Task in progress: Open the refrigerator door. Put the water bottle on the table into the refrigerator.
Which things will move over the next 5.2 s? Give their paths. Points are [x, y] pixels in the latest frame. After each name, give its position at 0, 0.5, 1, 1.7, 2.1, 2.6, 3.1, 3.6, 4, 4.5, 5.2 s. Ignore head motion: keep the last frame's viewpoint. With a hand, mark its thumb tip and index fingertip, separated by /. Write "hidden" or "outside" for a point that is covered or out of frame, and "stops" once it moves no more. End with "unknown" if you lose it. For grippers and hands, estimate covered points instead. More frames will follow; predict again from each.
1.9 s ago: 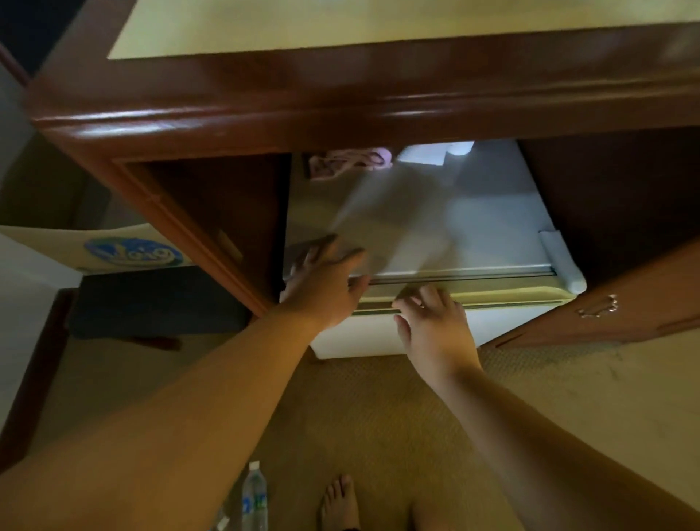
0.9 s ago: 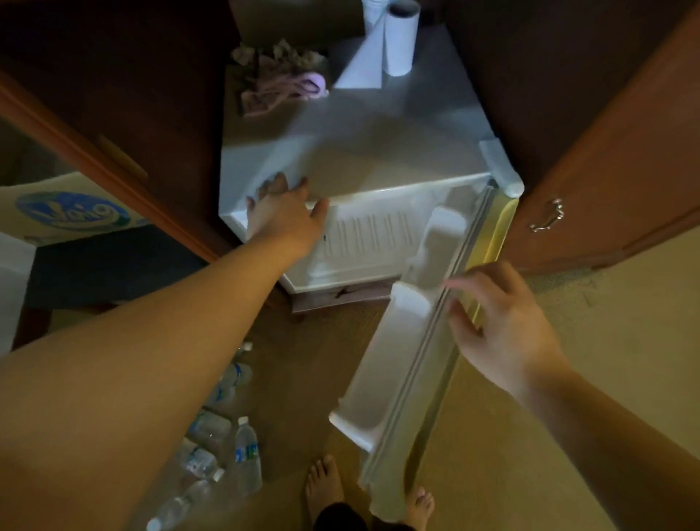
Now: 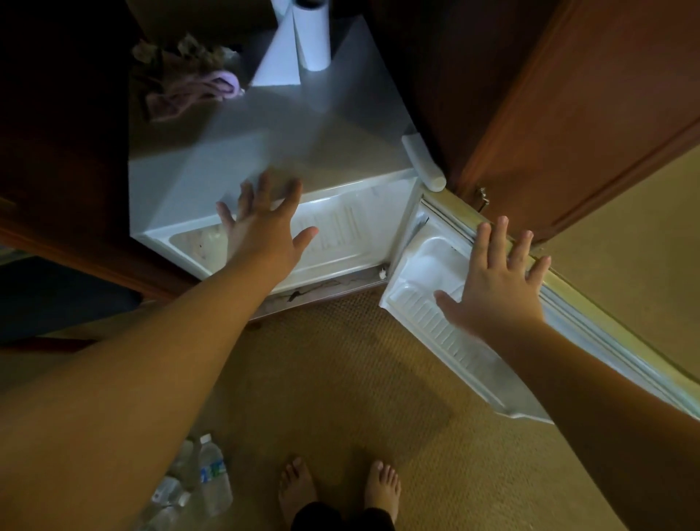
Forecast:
white mini refrigerator door: [525, 334] [538, 300] [445, 261] stops
water bottle with blue and red K2 label: outside outside outside outside outside hidden hidden outside [231, 307] [270, 280] [282, 287]
small water bottle with pale green label: outside outside outside outside outside outside hidden [369, 220] [338, 265] [337, 240] [346, 201]
right hand: [432, 286]/[490, 223] [463, 290]/[497, 212] [465, 270]/[502, 200] unknown

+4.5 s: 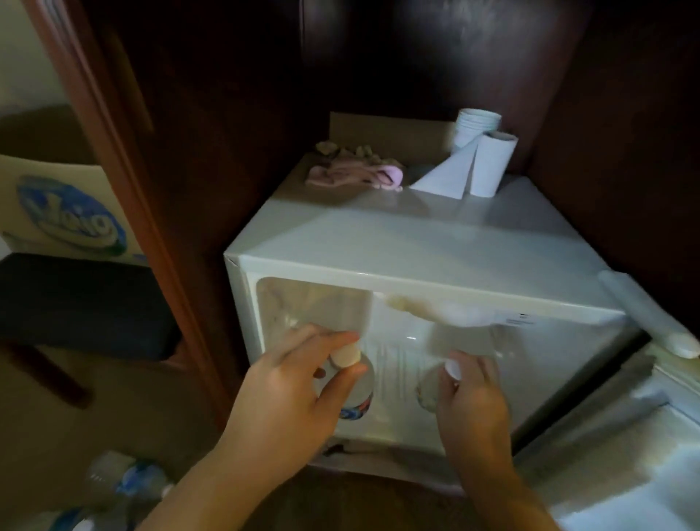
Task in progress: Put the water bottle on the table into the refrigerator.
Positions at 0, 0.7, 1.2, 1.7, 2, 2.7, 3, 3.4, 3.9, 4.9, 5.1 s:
water bottle with blue and red K2 label: [352, 392] [350, 422] [354, 406] [377, 374] [394, 356] [422, 348] [426, 347] [427, 347] [425, 338] stops
small water bottle with pale green label: [435, 388] [450, 349] [446, 341] [451, 345] stops
left hand: [358, 369]/[356, 335] [358, 390]/[360, 358] [367, 362]/[364, 336] [388, 332]/[378, 314] [405, 324]/[391, 307] [430, 314]/[419, 324] [435, 325]/[424, 308] [429, 333]/[415, 313] [359, 377]/[347, 346] unknown
right hand: [445, 376]/[446, 363] [461, 330]/[475, 326] [447, 323]/[472, 322] [398, 416]/[419, 389] [398, 420]/[417, 394] [397, 418]/[417, 393] [398, 419]/[417, 394] [398, 421]/[417, 395] [401, 406]/[436, 373] unknown

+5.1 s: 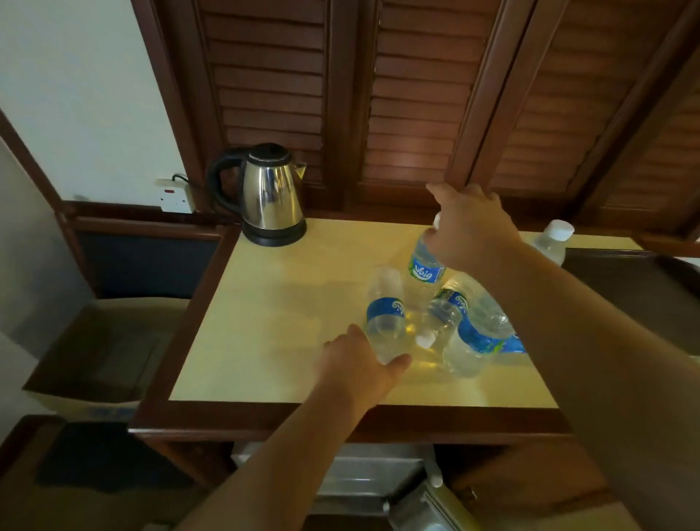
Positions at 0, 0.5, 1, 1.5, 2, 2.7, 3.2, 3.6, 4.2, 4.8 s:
water bottle with blue and green label: [385, 314] [360, 289] [296, 480] outside outside [304, 490] [301, 481] [299, 481] [295, 479] [308, 455]
water bottle with blue and green label: [425, 268] [414, 262] [454, 420] outside outside [326, 454] [328, 445] [329, 436] stops
left hand: [410, 354]/[362, 341] [348, 306]/[333, 313] [316, 402]/[284, 387] outside [299, 526]/[293, 512] [307, 480]/[304, 470] [302, 468]/[299, 463] [301, 467]/[296, 460] [297, 466]/[293, 460] [308, 441]/[304, 435]
right hand: [430, 233]/[434, 186] [419, 233]/[424, 221] [462, 328]/[463, 289] outside/[393, 529] [337, 523]/[340, 509] [330, 445]/[333, 435] [330, 435]/[338, 424] [333, 423]/[337, 415] [331, 423]/[336, 421] [332, 485]/[339, 461]

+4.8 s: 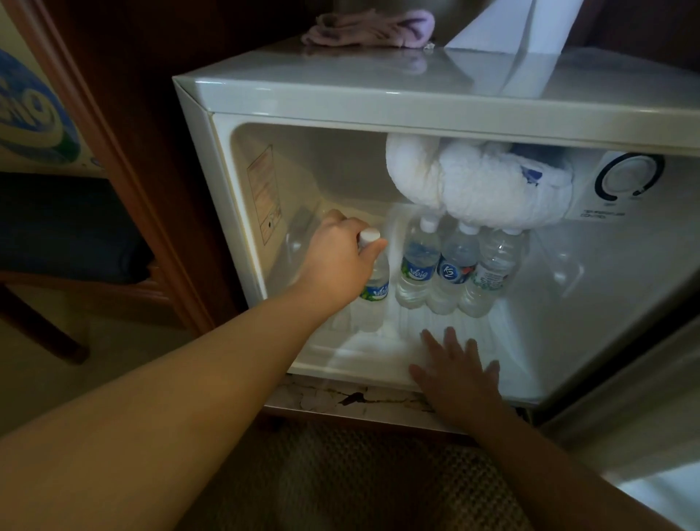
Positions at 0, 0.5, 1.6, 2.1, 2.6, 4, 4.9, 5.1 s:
water bottle with blue and green label: [373, 282] [379, 264] [387, 260] stops
water bottle with blue and green label: hidden hidden hidden hidden hidden hidden [574, 196] [426, 314]
left hand: [378, 240]/[368, 238] [383, 226]/[375, 220] [343, 252]/[333, 224] unknown
right hand: [414, 364]/[426, 330] [417, 368]/[424, 338] [466, 366]/[465, 324] unknown

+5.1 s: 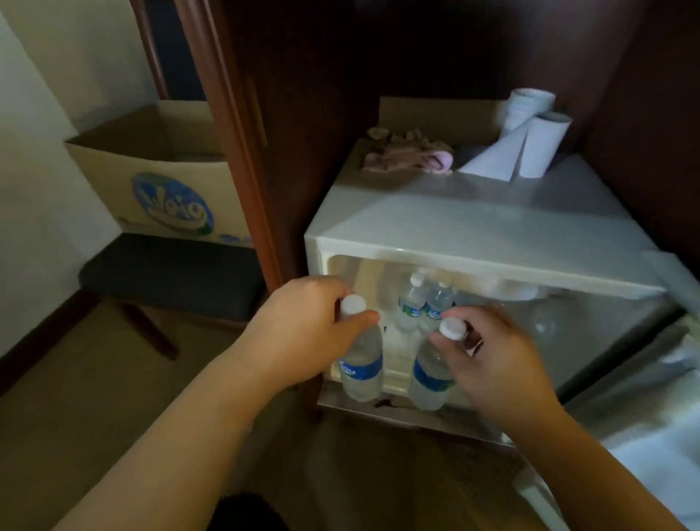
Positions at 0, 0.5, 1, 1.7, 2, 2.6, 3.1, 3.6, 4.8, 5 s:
water bottle with blue and green label: [360, 356] [345, 366] [326, 385] [341, 365] [365, 341] [368, 310] [369, 302] [369, 301] [368, 292] [368, 292]
water bottle with blue and green label: [435, 369] [382, 328] [378, 309] [381, 305] [392, 299] stops
left hand: [377, 314]/[357, 317] [355, 335]/[344, 334] [338, 355]/[331, 350] [357, 333]/[344, 328] [375, 307]/[360, 310] [378, 292]/[375, 281] [370, 281]/[377, 272] [375, 271]/[374, 274] [388, 322]/[378, 292] [469, 168]/[445, 83]
right hand: [432, 337]/[440, 326] [384, 317]/[388, 304] [382, 287]/[385, 274] [400, 303]/[390, 279] [412, 372]/[419, 349] [417, 378]/[428, 354] [417, 378]/[428, 353] [418, 378]/[429, 353] [445, 364]/[465, 325] [698, 245]/[691, 154]

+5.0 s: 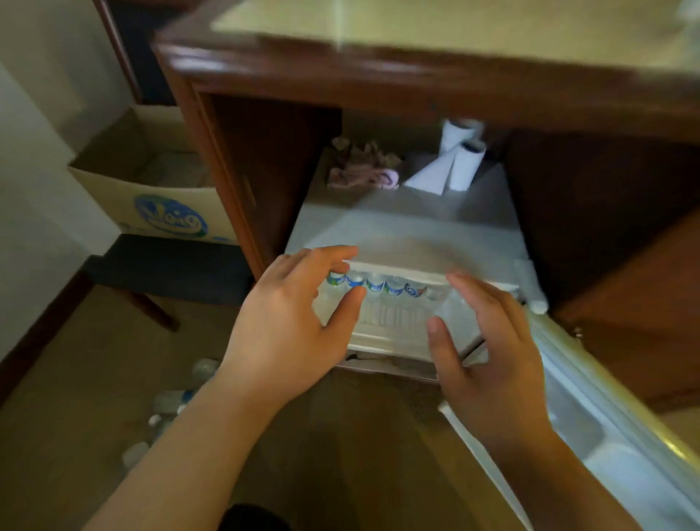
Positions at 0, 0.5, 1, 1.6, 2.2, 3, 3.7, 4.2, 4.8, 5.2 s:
water bottle with blue OK label: hidden outside outside outside outside [433, 337] [383, 348] [382, 336] [391, 327] [410, 320]
tall water bottle with white and green label: hidden outside outside outside outside [502, 328] [417, 349] [431, 314] stops

